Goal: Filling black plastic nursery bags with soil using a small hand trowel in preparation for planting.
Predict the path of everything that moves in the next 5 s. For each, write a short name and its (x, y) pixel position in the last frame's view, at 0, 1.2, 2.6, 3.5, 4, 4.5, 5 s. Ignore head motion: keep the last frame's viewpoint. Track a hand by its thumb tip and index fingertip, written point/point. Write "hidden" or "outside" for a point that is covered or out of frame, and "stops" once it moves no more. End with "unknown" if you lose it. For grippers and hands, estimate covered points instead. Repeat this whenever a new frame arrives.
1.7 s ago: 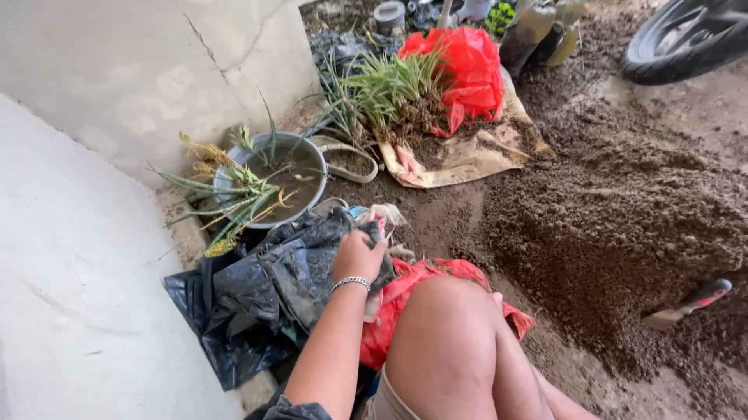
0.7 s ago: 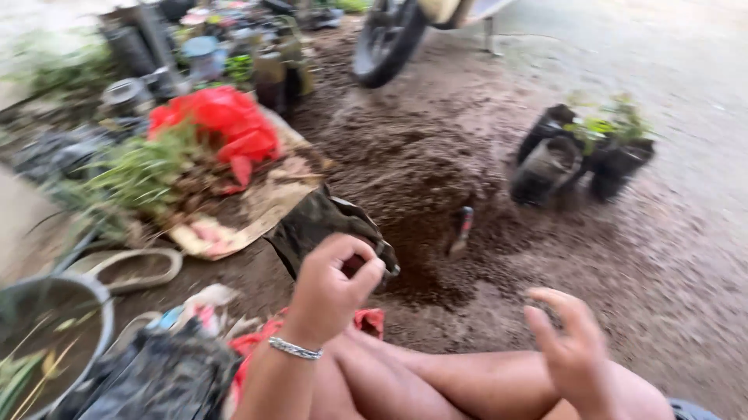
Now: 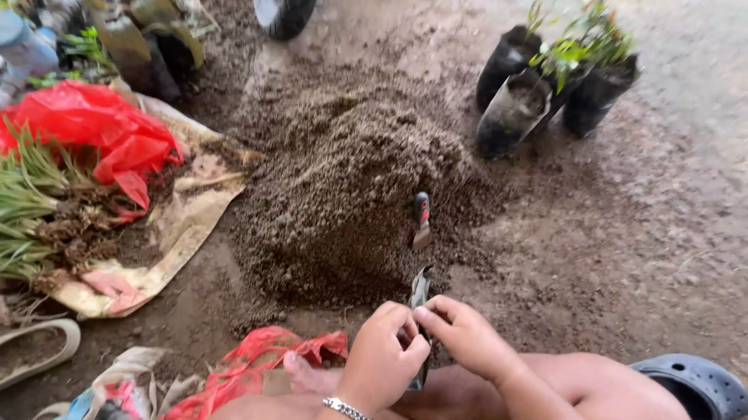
black plastic nursery bag: (420, 321) (409, 312) (297, 270) (293, 278) (302, 271) (306, 273) (308, 270)
small hand trowel with black and red handle: (422, 219) (422, 219) (445, 208) (407, 297) (427, 256) (454, 227) (457, 258)
left hand: (417, 339)/(409, 345) (373, 335)/(385, 304) (258, 273)/(276, 240) (256, 274)/(280, 235) (261, 272)/(286, 235) (267, 272)/(292, 236) (267, 273)/(288, 241)
right hand: (424, 315)/(420, 327) (439, 327)/(438, 323) (433, 217)/(440, 207) (406, 308)/(404, 298) (423, 266)/(422, 258) (448, 240)/(450, 227) (454, 266)/(455, 263)

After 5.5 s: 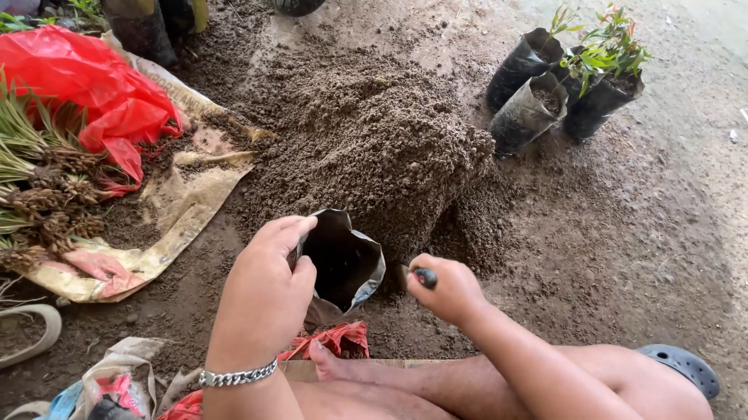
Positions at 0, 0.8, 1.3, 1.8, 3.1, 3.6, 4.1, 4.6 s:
black plastic nursery bag: (341, 266) (346, 266) (348, 260) (348, 256) (345, 261) (356, 266) (407, 275) (428, 270)
small hand trowel with black and red handle: (415, 275) (430, 248) (450, 245) (457, 224) (400, 281) (469, 248) (522, 255) (505, 251)
left hand: (303, 266)/(313, 229) (304, 269)/(316, 231) (310, 263)/(323, 226) (308, 265)/(320, 227) (303, 266)/(317, 227) (317, 265)/(333, 228) (390, 282)/(401, 251) (420, 290)/(427, 248)
right hand: (414, 278)/(415, 281) (426, 251)/(427, 250) (447, 247)/(448, 249) (454, 226)/(453, 226) (397, 280)/(397, 283) (472, 244)/(470, 245) (541, 266)/(542, 261) (509, 254)/(514, 262)

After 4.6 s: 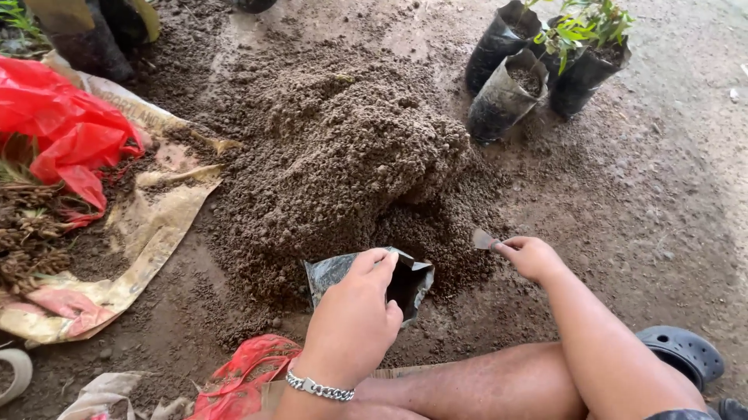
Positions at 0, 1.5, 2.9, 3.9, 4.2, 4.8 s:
black plastic nursery bag: (395, 285) (418, 277) (417, 282) (417, 286) (408, 284) (412, 288)
small hand trowel with black and red handle: (493, 243) (511, 256) (482, 248) (444, 282) (465, 270) (508, 247)
left hand: (387, 307)/(394, 259) (397, 314)/(409, 264) (393, 311)/(402, 264) (399, 315)/(404, 265) (398, 323)/(401, 268) (396, 320)/(401, 267)
right hand: (496, 246)/(504, 252) (550, 268)/(533, 257) (489, 247)/(488, 253) (458, 289)/(455, 292) (427, 298)/(434, 291) (542, 254)/(536, 254)

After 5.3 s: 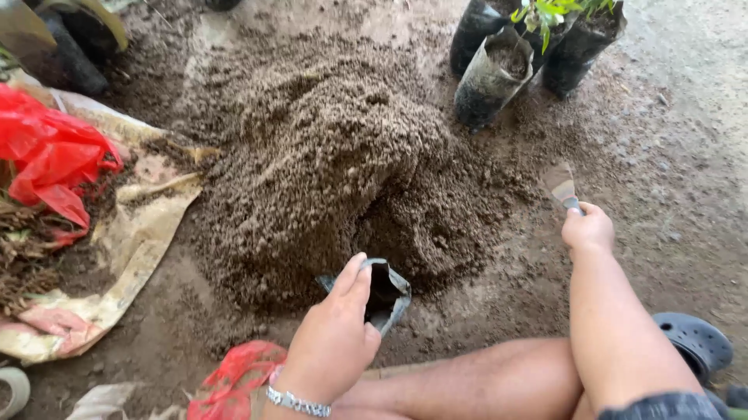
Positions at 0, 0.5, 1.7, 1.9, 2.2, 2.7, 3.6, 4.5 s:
small hand trowel with black and red handle: (568, 196) (470, 204) (479, 221) (479, 221) (474, 220) (439, 281) (462, 264) (452, 240)
right hand: (574, 211)/(573, 205) (483, 221)/(475, 192) (486, 225)/(485, 224) (487, 225)/(482, 225) (485, 224)/(476, 227) (454, 276)/(448, 286) (497, 262)/(486, 261) (461, 241)/(464, 244)

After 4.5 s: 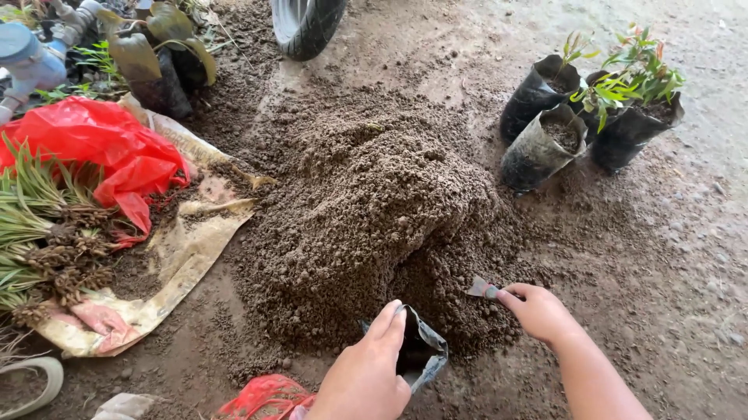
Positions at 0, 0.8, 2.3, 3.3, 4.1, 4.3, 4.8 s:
black plastic nursery bag: (418, 348) (411, 349) (414, 346) (416, 342) (404, 341) (405, 339) (410, 340)
small hand trowel with black and red handle: (491, 292) (489, 321) (515, 279) (496, 284) (415, 350) (417, 346) (462, 342)
right hand: (501, 295)/(503, 297) (511, 319)/(501, 332) (529, 284)/(531, 285) (514, 290)/(510, 285) (410, 360)/(418, 348) (412, 353)/(414, 335) (476, 351)/(467, 347)

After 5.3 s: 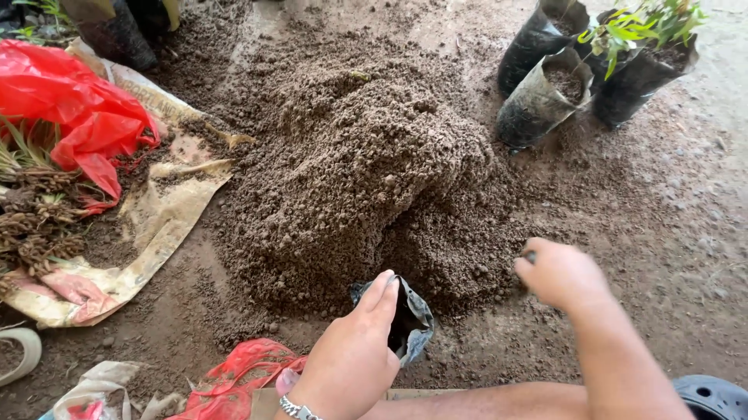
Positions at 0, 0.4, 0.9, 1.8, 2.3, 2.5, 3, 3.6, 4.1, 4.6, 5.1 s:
small hand trowel with black and red handle: (528, 261) (528, 275) (519, 275) (498, 267) (428, 319) (410, 333) (406, 343) (456, 316) (473, 253) (449, 258) (471, 261)
right hand: (528, 264)/(531, 264) (550, 278)/(551, 281) (526, 274)/(533, 282) (512, 263)/(508, 275) (439, 331)/(429, 322) (401, 345)/(409, 335) (397, 353)/(403, 349) (472, 318)/(460, 319) (494, 259)/(494, 255) (462, 261)/(459, 269) (492, 262)/(489, 283)

